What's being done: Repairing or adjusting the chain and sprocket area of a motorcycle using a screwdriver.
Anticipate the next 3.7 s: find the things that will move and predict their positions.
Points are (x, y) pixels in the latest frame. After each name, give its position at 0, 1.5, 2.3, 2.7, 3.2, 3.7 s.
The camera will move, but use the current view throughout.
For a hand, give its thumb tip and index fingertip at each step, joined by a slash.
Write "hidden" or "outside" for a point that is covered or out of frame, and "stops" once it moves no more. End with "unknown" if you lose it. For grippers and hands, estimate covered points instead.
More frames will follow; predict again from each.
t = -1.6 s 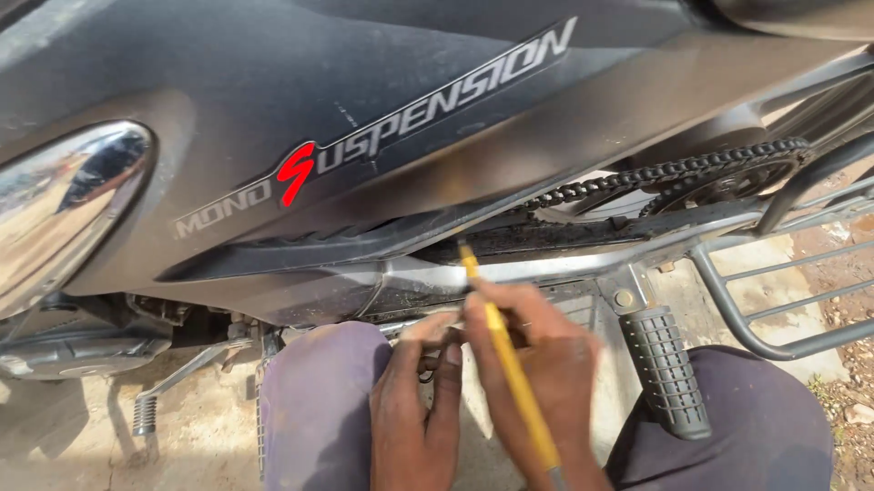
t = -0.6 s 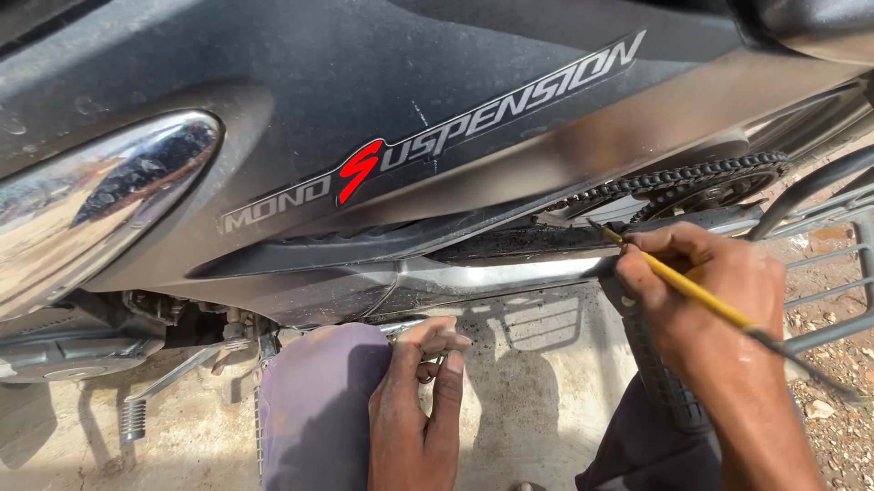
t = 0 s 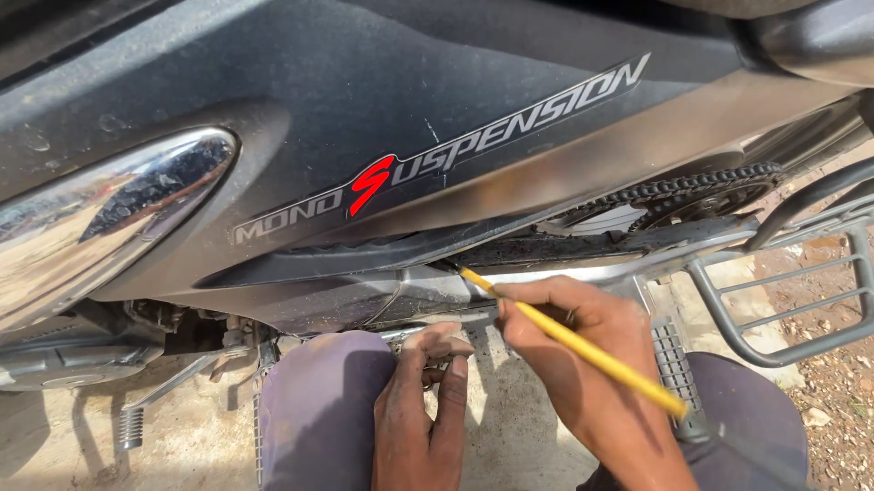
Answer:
yellow-handled screwdriver: (576, 344) (556, 377) (667, 374) (592, 387) (598, 224) (611, 185)
left hand: (455, 361)/(449, 329) (461, 369)/(459, 340) (460, 373)/(459, 340) (463, 370)/(462, 340) (476, 370)/(470, 337) (441, 358)/(431, 330)
right hand: (520, 314)/(517, 297) (536, 324)/(542, 305) (615, 316)/(614, 300) (576, 325)/(581, 306) (542, 227)/(535, 229) (544, 196)/(538, 197)

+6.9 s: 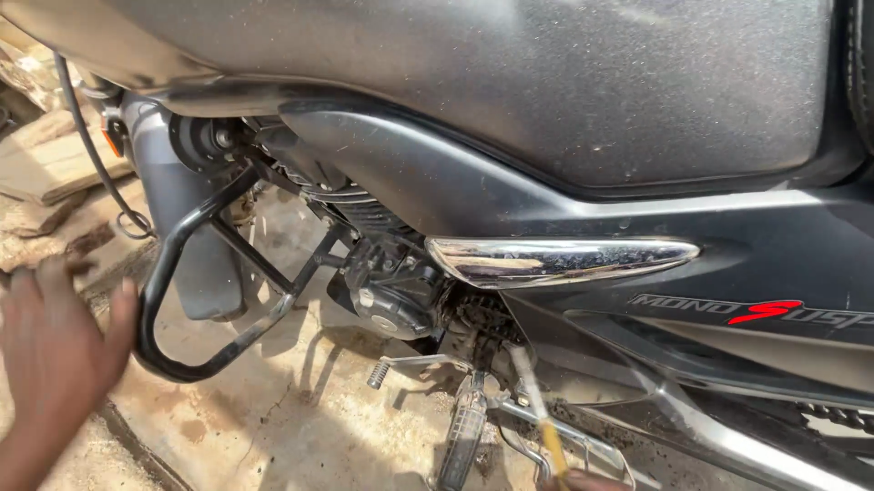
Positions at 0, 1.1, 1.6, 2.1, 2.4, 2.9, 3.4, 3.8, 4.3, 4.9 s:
yellow-handled screwdriver: (560, 464) (384, 446) (422, 453) (421, 440) (422, 440) (422, 441) (412, 446) (403, 450) (392, 455) (421, 445)
left hand: (129, 286)/(78, 287) (204, 245)/(198, 276) (202, 245)/(198, 275) (198, 241)/(193, 274) (205, 241)/(200, 271) (206, 243)/(197, 274) (224, 242)/(215, 269) (229, 239)/(222, 268) (228, 238)/(220, 264) (216, 244)/(210, 273)
right hand: (571, 468)/(554, 479) (414, 414)/(406, 396) (431, 384)/(441, 370) (437, 379)/(443, 368) (435, 381)/(449, 363) (435, 371)/(438, 364) (436, 354)/(440, 348) (439, 350)/(441, 344) (424, 365)/(437, 353) (439, 369)/(437, 369)

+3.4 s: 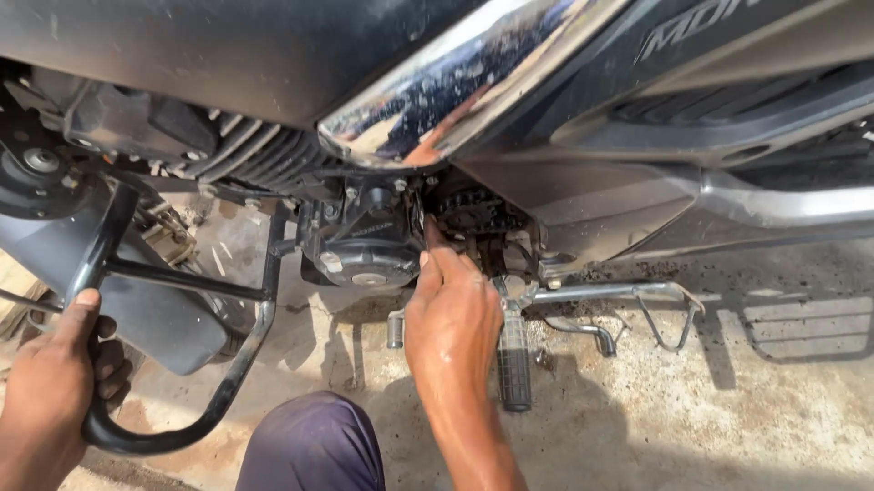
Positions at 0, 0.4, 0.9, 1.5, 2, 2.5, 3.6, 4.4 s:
yellow-handled screwdriver: (466, 375) (460, 385) (451, 398) (475, 368) (473, 367) (462, 349) (472, 325) (458, 325)
left hand: (88, 297)/(103, 336) (93, 291)/(111, 329) (89, 289)/(105, 326) (74, 306)/(96, 343) (64, 305)/(81, 348) (84, 307)/(104, 344) (74, 299)/(104, 345) (66, 301)/(107, 348)
right hand: (432, 261)/(431, 253) (432, 255)/(430, 250) (426, 283)/(432, 263) (445, 280)/(443, 282) (441, 273)/(443, 287) (435, 268)/(427, 293) (444, 282)/(446, 262) (428, 253)/(427, 277)

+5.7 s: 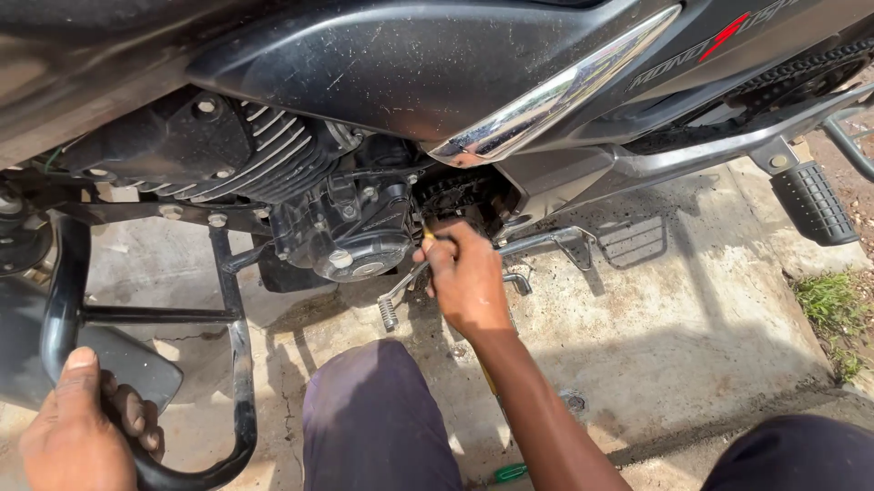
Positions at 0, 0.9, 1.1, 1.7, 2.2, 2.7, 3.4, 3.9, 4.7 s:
yellow-handled screwdriver: (462, 314) (489, 345) (489, 322) (437, 342) (448, 295) (493, 291) (487, 330) (502, 318) (492, 339)
left hand: (78, 353)/(118, 386) (68, 378)/(114, 406) (77, 386)/(59, 403) (422, 283)/(417, 313) (420, 298)/(417, 294) (400, 282)/(407, 288) (383, 263)/(377, 276) (382, 255)/(379, 273) (438, 306)/(406, 332)
right hand: (436, 245)/(433, 241) (478, 250)/(460, 251) (491, 254)/(484, 236) (438, 278)/(441, 257) (462, 243)/(453, 238) (496, 231)/(482, 229) (489, 259)/(467, 254) (495, 241)/(477, 242) (487, 254)/(471, 257)

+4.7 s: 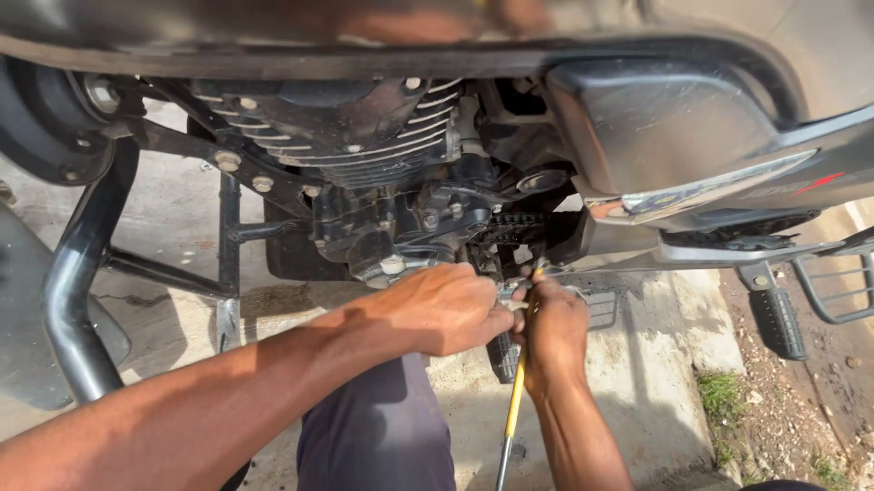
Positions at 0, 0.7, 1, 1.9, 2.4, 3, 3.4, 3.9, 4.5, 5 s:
yellow-handled screwdriver: (522, 361) (538, 341) (569, 353) (530, 352) (537, 356) (586, 351) (595, 289) (615, 278) (607, 243) (590, 242)
left hand: (508, 317)/(455, 332) (491, 326)/(451, 325) (480, 324)/(446, 325) (477, 326)/(456, 318) (470, 332)/(447, 321) (513, 270)/(499, 280) (502, 200)/(510, 229) (536, 225)/(520, 224) (535, 225)/(522, 219) (543, 227)/(498, 222)
right hand: (543, 278)/(520, 275) (557, 256)/(533, 265) (570, 259)/(542, 269) (542, 285)/(550, 263) (530, 284)/(533, 260) (575, 288)/(549, 270) (597, 305)/(595, 280) (621, 292)/(637, 278) (610, 259)/(612, 239) (600, 256)/(601, 241)

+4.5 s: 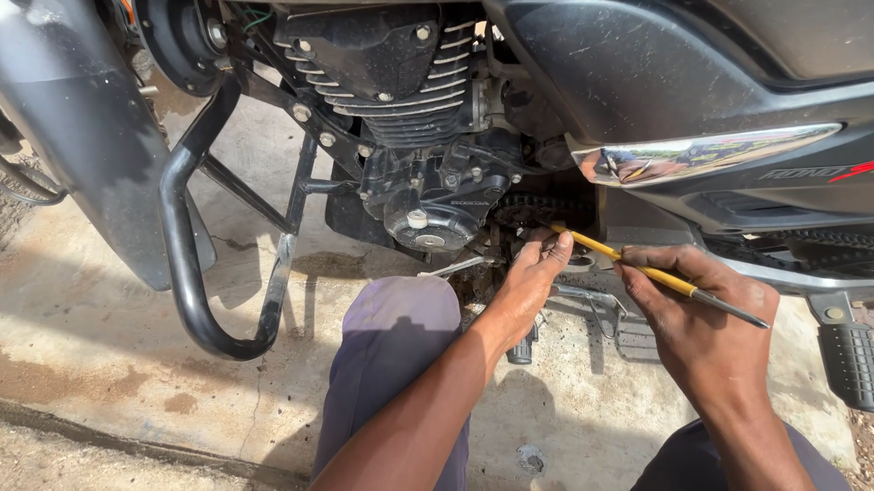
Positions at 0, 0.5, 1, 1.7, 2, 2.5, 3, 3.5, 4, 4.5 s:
yellow-handled screwdriver: (625, 259) (615, 261) (615, 260) (601, 267) (601, 275) (615, 271) (604, 292) (597, 285) (581, 283) (554, 291)
left hand: (565, 244)/(564, 244) (573, 246)/(542, 247) (568, 248)/(547, 244) (551, 245)/(559, 244) (548, 240)/(547, 239) (546, 242)/(545, 245) (540, 236)/(538, 247) (531, 230)/(521, 230) (518, 230)/(507, 234) (514, 229)/(521, 236)
right hand: (627, 275)/(631, 256) (623, 274)/(628, 262) (620, 270)/(623, 255) (599, 285)/(601, 268) (599, 290)/(600, 274) (616, 285)/(620, 267) (600, 301)/(604, 283) (587, 297)/(591, 281) (570, 309)/(575, 285) (550, 329)/(545, 293)

